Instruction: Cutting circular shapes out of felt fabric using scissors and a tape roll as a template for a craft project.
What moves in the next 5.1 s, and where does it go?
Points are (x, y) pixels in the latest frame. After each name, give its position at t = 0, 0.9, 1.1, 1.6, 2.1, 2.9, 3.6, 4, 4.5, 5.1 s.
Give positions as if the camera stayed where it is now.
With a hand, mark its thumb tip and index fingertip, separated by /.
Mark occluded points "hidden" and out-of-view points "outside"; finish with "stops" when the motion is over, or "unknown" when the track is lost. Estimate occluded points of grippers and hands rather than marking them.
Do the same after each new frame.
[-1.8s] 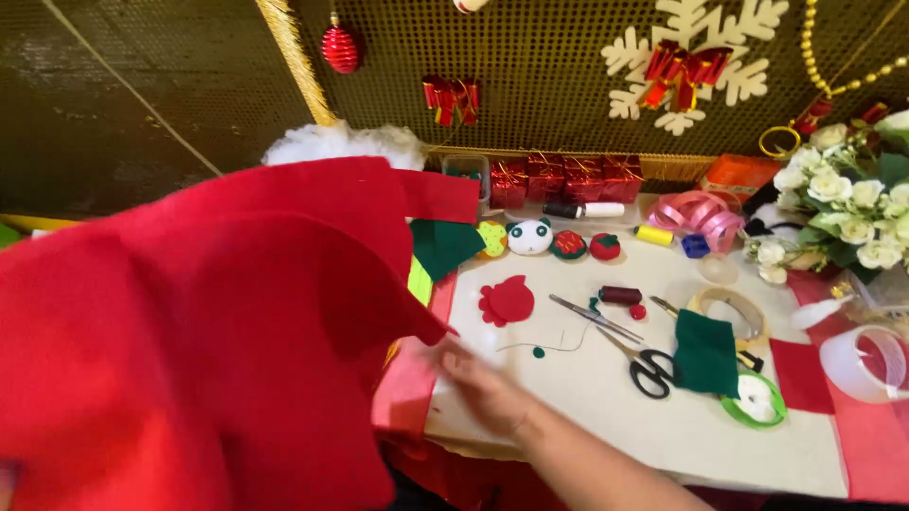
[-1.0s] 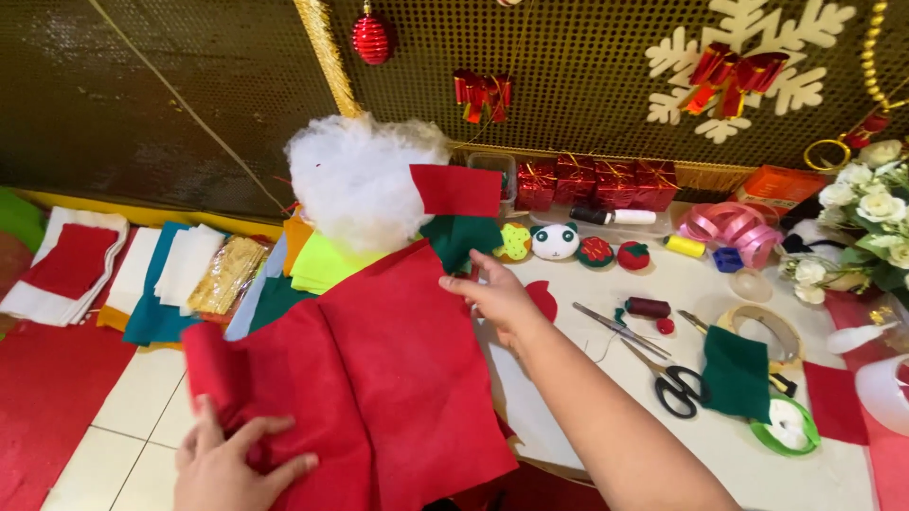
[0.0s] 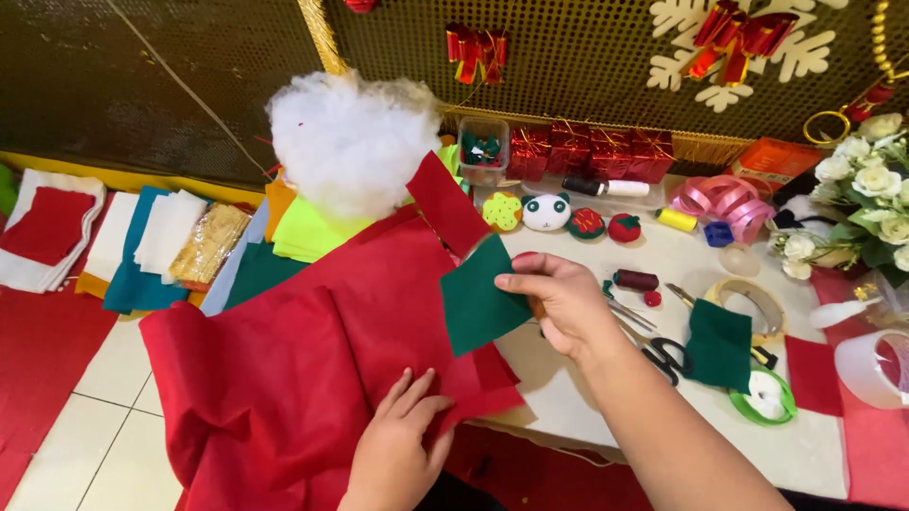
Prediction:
large red felt sheet: (320, 362) (313, 364) (313, 364) (313, 364) (320, 341) (306, 352) (335, 339) stops
green felt square: (480, 297) (469, 388) (476, 387) (474, 383) (480, 340) (483, 358) (582, 382) (593, 371) stops
masking tape roll: (744, 311) (744, 311) (744, 311) (744, 311) (770, 304) (488, 352) (680, 368) (581, 381) (587, 375) (590, 376)
left hand: (450, 424)/(450, 403) (443, 413)/(440, 370) (477, 441)/(459, 372) (449, 435)/(472, 393) (486, 388)/(486, 375) (444, 368)/(430, 346) (559, 374)/(542, 323) (536, 392)/(543, 343) (548, 419)/(544, 342) (554, 417)/(546, 324)
right hand: (500, 282)/(516, 266) (489, 396)/(508, 380) (509, 403)/(515, 397) (570, 389)/(591, 372) (789, 346)/(784, 329) (511, 387)/(501, 379) (677, 425)/(687, 398) (587, 425)/(585, 405) (591, 429)/(596, 387) (610, 421)/(601, 400)

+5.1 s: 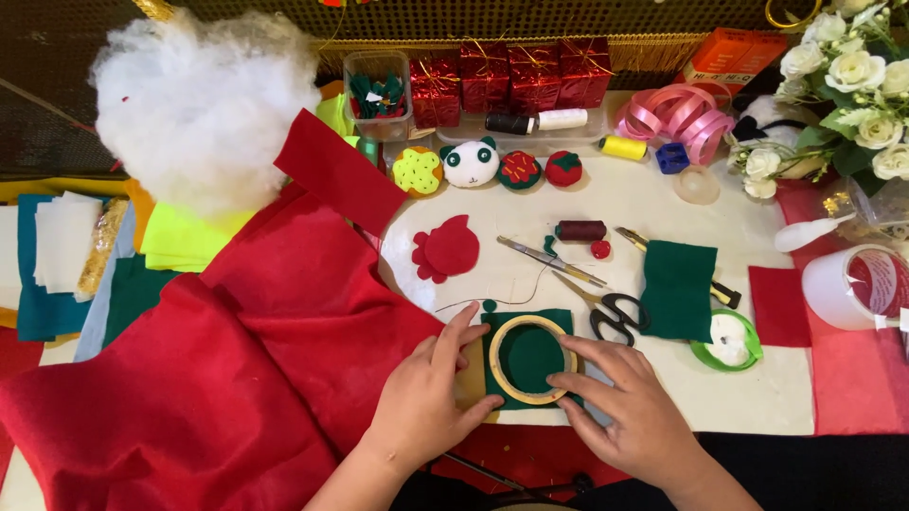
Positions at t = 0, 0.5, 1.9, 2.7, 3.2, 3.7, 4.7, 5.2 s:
large red felt sheet: (213, 362) (213, 362) (213, 362) (213, 362) (213, 362) (213, 362) (264, 376) (257, 382)
green felt square: (530, 359) (530, 359) (419, 372) (419, 377) (428, 376) (422, 376) stops
masking tape roll: (533, 359) (608, 311) (695, 256) stops
black-handled scissors: (605, 309) (605, 309) (605, 309) (605, 309) (605, 309) (605, 309) (609, 339) (491, 333)
left hand: (500, 407)/(476, 307) (492, 362)/(485, 310) (382, 409)/(342, 356) (408, 410)/(396, 372) (406, 410)/(397, 359) (416, 417)/(381, 359) (396, 442)/(400, 446) (413, 438)/(415, 438)
right hand: (561, 403)/(549, 382) (636, 367)/(633, 341) (424, 408)/(449, 366) (458, 374)/(453, 363) (510, 351)/(520, 334) (474, 388)/(463, 368) (627, 360)/(640, 341) (445, 357)/(489, 305)

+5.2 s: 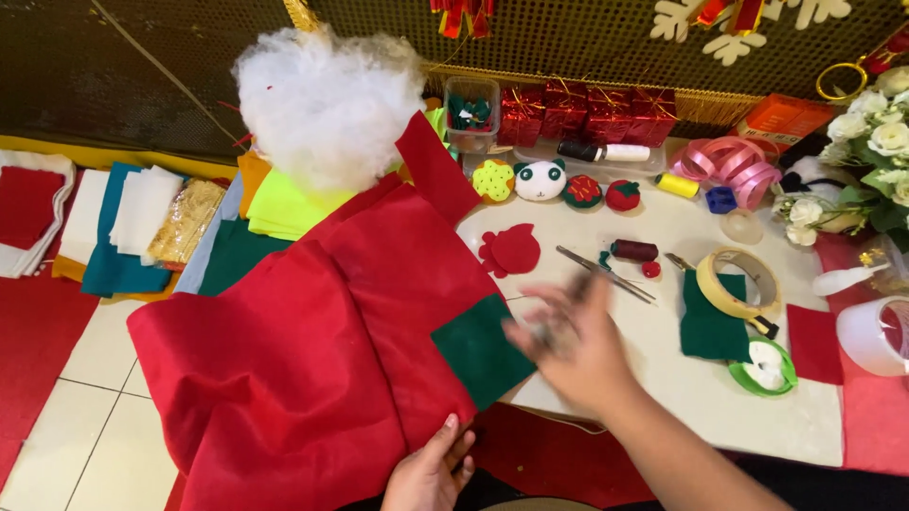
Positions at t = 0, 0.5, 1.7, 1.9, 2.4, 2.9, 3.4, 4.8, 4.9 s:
large red felt sheet: (327, 341) (335, 335) (333, 334) (348, 342) (343, 336) (394, 339) (406, 339) (392, 338) (386, 331)
green felt square: (483, 351) (483, 351) (483, 351) (483, 351) (483, 351) (530, 303) (533, 293) (561, 236) (551, 270)
black-handled scissors: (560, 312) (436, 170) (605, 356) (588, 340) (621, 353) stops
red felt strip: (436, 168) (426, 132) (440, 157) stops
left hand: (456, 417)/(455, 419) (458, 415)/(457, 413) (424, 484)/(444, 431) (352, 258)/(352, 227) (324, 298)/(284, 307) (330, 297)/(295, 266) (349, 268)/(345, 266) (242, 285)/(211, 278) (198, 339)/(189, 325)
right hand: (511, 333)/(555, 293) (442, 201)/(457, 165) (604, 393)/(643, 354) (605, 367)/(646, 336) (445, 384)/(428, 402) (527, 338)/(547, 357) (541, 329)/(548, 334) (609, 272)/(592, 260) (614, 318)/(586, 294)

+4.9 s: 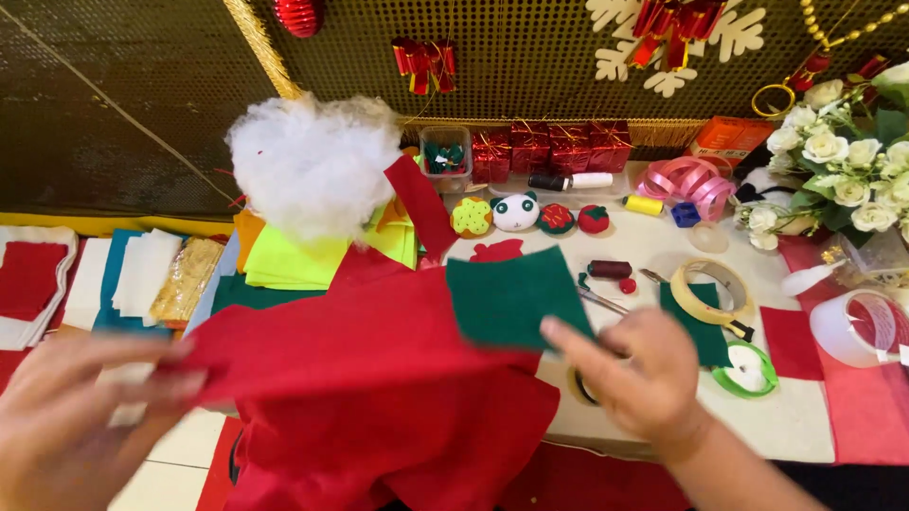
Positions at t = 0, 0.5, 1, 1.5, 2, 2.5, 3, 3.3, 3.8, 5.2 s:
large red felt sheet: (376, 369) (374, 402) (189, 261) (354, 224) (366, 237) (383, 257) (371, 259) stops
green felt square: (517, 299) (450, 334) (427, 214) (477, 297) (504, 315) (518, 352) (498, 322) (494, 329) (499, 334) (510, 336)
left hand: (204, 392)/(196, 380) (321, 444)/(282, 414) (162, 320)/(128, 279) (321, 368)/(291, 343) (348, 397)/(335, 404) (369, 444)/(360, 418) (346, 403)/(326, 409) (353, 404)/(313, 379) (480, 370)/(470, 319) (472, 359)/(487, 360)
right hand: (580, 338)/(552, 319) (482, 372)/(474, 358) (518, 231)/(496, 230) (520, 333)/(498, 301) (534, 326)/(533, 292) (548, 359)/(558, 361) (530, 329)/(539, 303) (525, 340)/(516, 328) (535, 352)/(542, 327) (524, 336)/(534, 322)

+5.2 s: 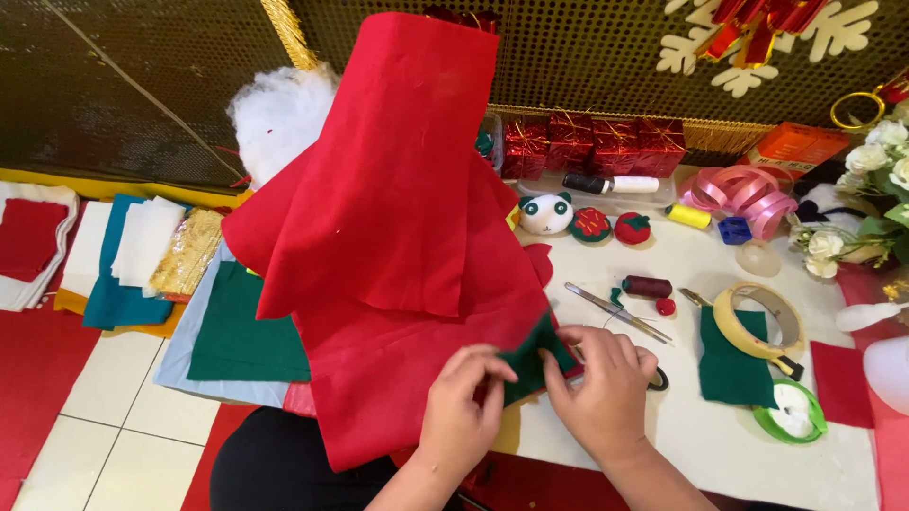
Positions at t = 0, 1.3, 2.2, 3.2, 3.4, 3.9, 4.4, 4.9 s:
green felt square: (537, 358) (517, 347) (524, 348) (530, 355) stops
black-handled scissors: (656, 379) (656, 379) (656, 379) (656, 379) (656, 379) (634, 392) (638, 384) (620, 376)
left hand: (492, 377)/(509, 381) (498, 375)/(488, 341) (516, 394)/(516, 338) (498, 415)/(480, 351) (502, 419)/(481, 354) (482, 388)/(511, 353) (532, 393)/(562, 362) (529, 386)/(569, 372)
right hand: (549, 354)/(560, 339) (545, 344)/(563, 321) (553, 387)/(539, 328) (551, 427)/(548, 372) (553, 425)/(549, 373) (645, 419)/(662, 391) (659, 409)/(658, 370) (642, 394)/(632, 356)

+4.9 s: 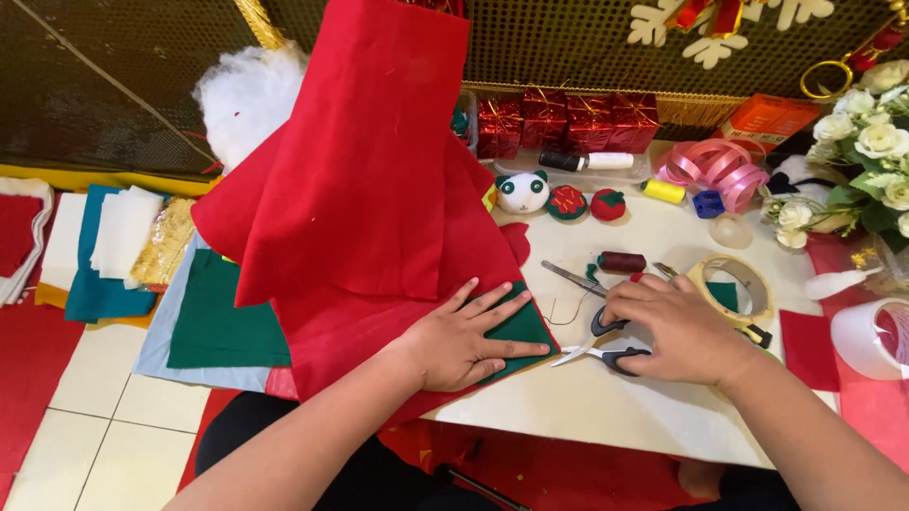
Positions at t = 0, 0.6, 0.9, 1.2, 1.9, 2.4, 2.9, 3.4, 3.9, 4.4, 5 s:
black-handled scissors: (596, 349) (581, 347) (581, 352) (576, 352) (570, 359) (563, 362) (569, 361) (564, 362) (559, 366) (549, 368) (534, 383)
left hand: (507, 362)/(546, 348) (504, 362)/(547, 351) (504, 363)/(547, 352) (505, 364)/(547, 353) (505, 363)/(547, 355) (505, 364)/(549, 355) (506, 364)/(549, 352) (506, 366)/(549, 355) (494, 383)/(530, 356) (474, 452)/(533, 364) (474, 452)/(533, 362)
right hand: (618, 367)/(609, 331) (604, 363)/(597, 325) (604, 371)/(603, 338) (598, 361)/(595, 339) (590, 378)/(581, 341) (581, 381)/(582, 346) (592, 378)/(591, 351) (582, 378)/(587, 349) (579, 381)/(574, 350) (568, 380)/(557, 357) (552, 401)/(547, 365)

